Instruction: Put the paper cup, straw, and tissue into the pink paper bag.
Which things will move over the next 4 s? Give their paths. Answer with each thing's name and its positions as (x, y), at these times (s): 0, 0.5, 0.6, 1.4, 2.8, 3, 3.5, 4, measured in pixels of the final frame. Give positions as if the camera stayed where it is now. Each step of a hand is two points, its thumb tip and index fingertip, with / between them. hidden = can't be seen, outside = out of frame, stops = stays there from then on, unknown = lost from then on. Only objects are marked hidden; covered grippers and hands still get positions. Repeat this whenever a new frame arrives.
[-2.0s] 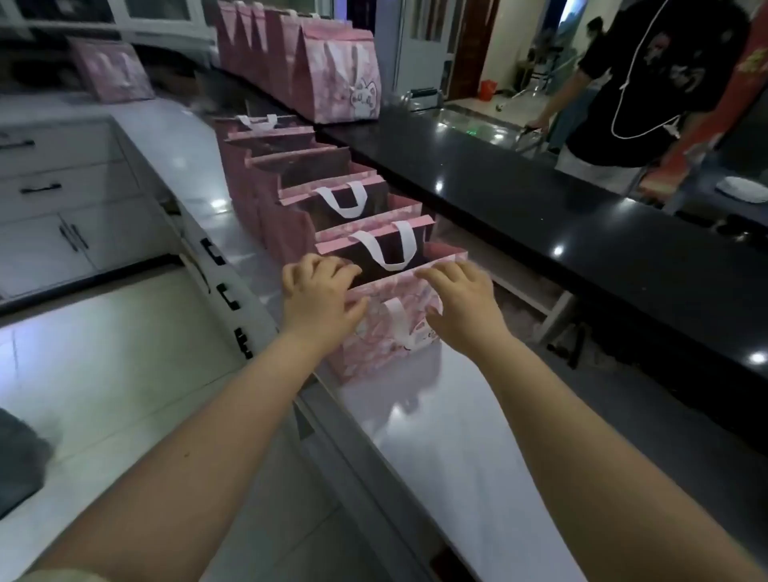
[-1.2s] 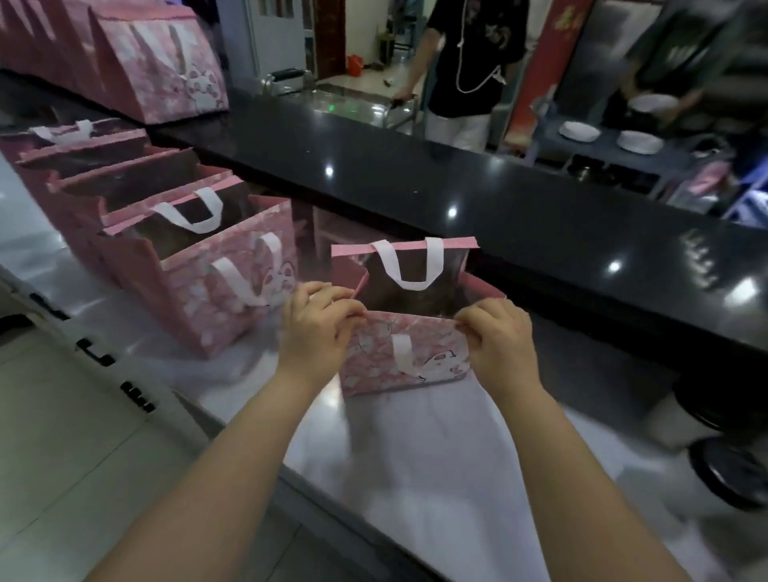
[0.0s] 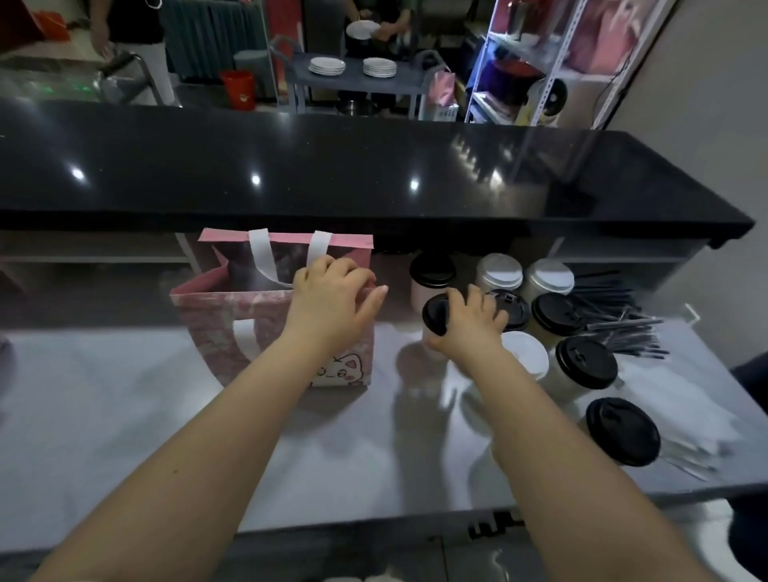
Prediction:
pink cat-print bag with white handles: (278, 312) (278, 312) (278, 312) (278, 323) (268, 342) (270, 336) (272, 335) (271, 343)
white paper cup with black lid: (438, 322) (425, 334) (428, 323) (299, 242) (300, 347) (287, 328) (271, 341) (255, 352)
left hand: (382, 284)/(371, 281) (377, 294)/(372, 290) (374, 292)/(368, 283) (238, 317)/(229, 233) (230, 385)/(227, 259) (226, 391)/(229, 265) (236, 387)/(226, 264) (244, 393)/(224, 274)
right hand: (427, 337)/(451, 291) (421, 350)/(429, 302) (418, 338)/(439, 287) (270, 254)/(275, 182) (286, 362)/(265, 306) (277, 344)/(272, 290) (262, 361)/(258, 306) (247, 364)/(251, 318)

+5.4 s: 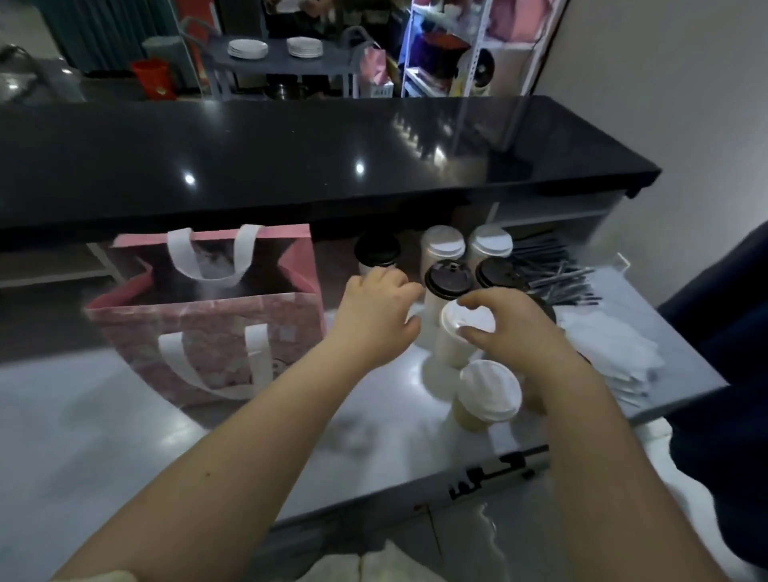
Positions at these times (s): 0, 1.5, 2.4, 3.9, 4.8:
pink cat-print bag with white handles: (216, 324) (240, 316) (258, 321) (272, 338) (283, 331)
brown paper cup with white lid: (485, 396) (224, 208) (272, 291) (278, 324) (278, 324)
left hand: (419, 311)/(419, 285) (217, 298)/(229, 233) (224, 334)/(228, 232) (215, 361)/(220, 247) (297, 255)/(303, 221)
right hand: (459, 330)/(456, 302) (209, 217)/(224, 146) (268, 322)/(260, 264) (247, 350)/(267, 295) (321, 271)/(324, 248)

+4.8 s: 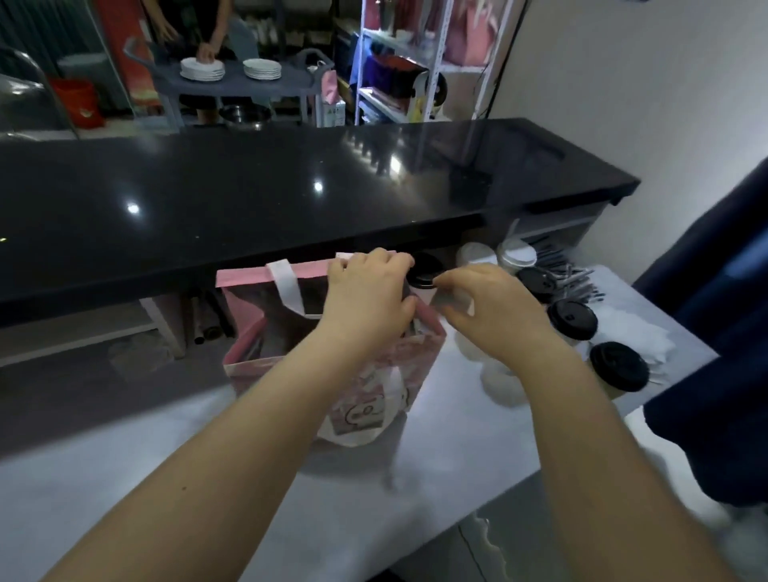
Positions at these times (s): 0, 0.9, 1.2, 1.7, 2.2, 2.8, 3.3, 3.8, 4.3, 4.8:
pink cat-print bag with white handles: (330, 348) (330, 348) (330, 348) (330, 348) (330, 348) (330, 348) (330, 348) (337, 358) (338, 355) (319, 369)
wrapped black straws: hidden hidden hidden (562, 278) (576, 256) (523, 219) (340, 211) (277, 292) (307, 329) hidden
left hand: (416, 290)/(411, 256) (590, 288)/(581, 272) (586, 274)/(578, 259) (571, 277)/(565, 261) (563, 252)/(561, 236) (493, 229)/(486, 203) (292, 303)/(282, 273) (304, 367)/(265, 275) (299, 346)/(261, 268) (394, 292)/(388, 268)
right hand: (441, 303)/(435, 279) (624, 309)/(618, 295) (610, 290)/(593, 279) (577, 283)/(564, 281) (599, 268)/(587, 263) (548, 227)/(554, 228) (390, 233)/(393, 243) (318, 314)/(309, 324) (346, 339)/(328, 306) (428, 305)/(417, 291)

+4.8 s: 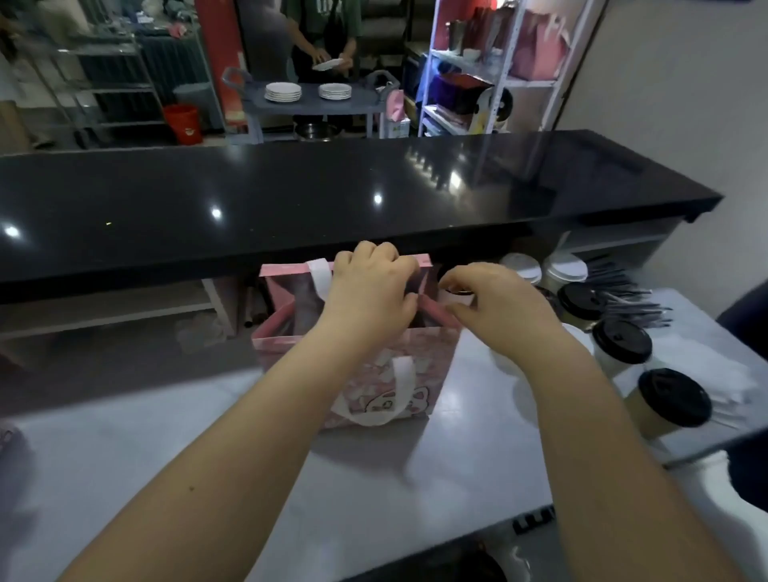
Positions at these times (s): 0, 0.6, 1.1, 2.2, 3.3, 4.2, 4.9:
white tissue: (702, 358) (702, 358) (702, 358) (706, 352) (481, 236) (349, 317) (366, 321)
left hand: (415, 286)/(413, 264) (627, 354)/(620, 338) (704, 350)/(696, 333) (680, 331)/(680, 314) (374, 264)/(368, 233) (332, 345)/(308, 257) (307, 346)/(284, 320)
right hand: (449, 302)/(439, 287) (667, 376)/(650, 357) (743, 371)/(729, 361) (715, 356)/(721, 341) (485, 225)/(483, 207) (357, 306)/(340, 278) (449, 342)/(437, 318)

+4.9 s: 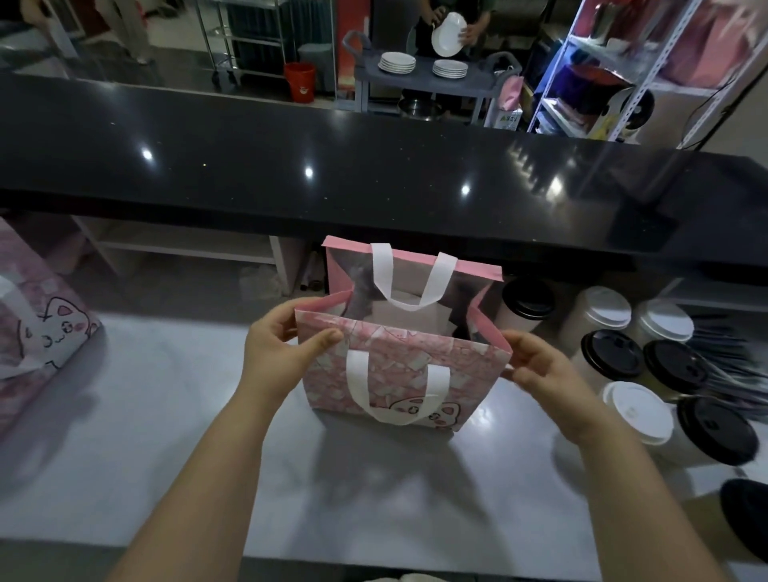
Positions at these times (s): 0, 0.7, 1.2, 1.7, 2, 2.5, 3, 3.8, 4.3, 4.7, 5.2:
pink cat-print bag with white handles: (402, 350) (390, 351) (381, 343) (380, 347) (387, 350) (384, 340) (388, 344) (386, 363) (386, 375) (400, 383) (390, 372)
left hand: (341, 331)/(327, 298) (330, 383)/(319, 355) (322, 372)/(322, 360) (318, 419)/(314, 414) (320, 352)/(305, 331) (317, 316)/(319, 317) (344, 309)/(336, 298) (321, 327)/(300, 294) (339, 338)/(332, 324) (340, 349)/(332, 332) (338, 342)/(327, 327)
right hand: (493, 371)/(487, 339) (457, 380)/(469, 347) (455, 366)/(458, 355) (459, 398)/(465, 389) (476, 344)/(479, 315) (458, 320)/(458, 312) (448, 311)/(445, 288) (449, 313)/(472, 287) (427, 324)/(400, 303) (465, 229)/(461, 268) (464, 360)/(461, 332)

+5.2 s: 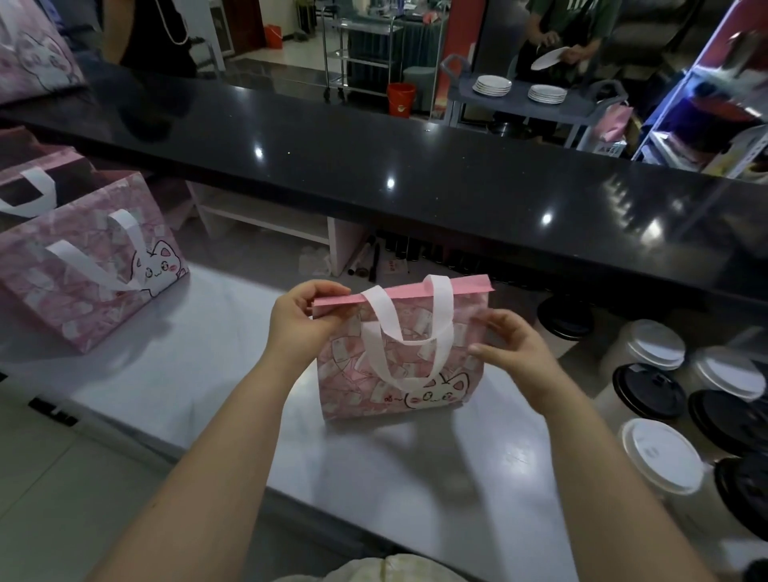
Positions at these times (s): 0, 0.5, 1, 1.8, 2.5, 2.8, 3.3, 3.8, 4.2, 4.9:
pink cat-print bag with white handles: (402, 350) (399, 347) (395, 353) (392, 358) (392, 359) (396, 361) (396, 363) (394, 360) (385, 350) (386, 342)
left hand: (356, 307)/(349, 292) (359, 314)/(345, 295) (356, 308)/(339, 288) (323, 312)/(335, 307) (329, 309)/(331, 301) (370, 292)/(363, 269) (370, 308)/(366, 307) (321, 314)/(322, 307) (299, 313)/(300, 299) (309, 366)/(309, 364)
right hand: (469, 349)/(474, 326) (449, 318)/(451, 309) (450, 310)/(466, 304) (465, 320)/(456, 311) (464, 316)/(460, 313) (444, 291)/(438, 278) (443, 308)/(436, 304) (467, 312)/(450, 309) (467, 307)/(456, 299) (448, 360)/(450, 356)

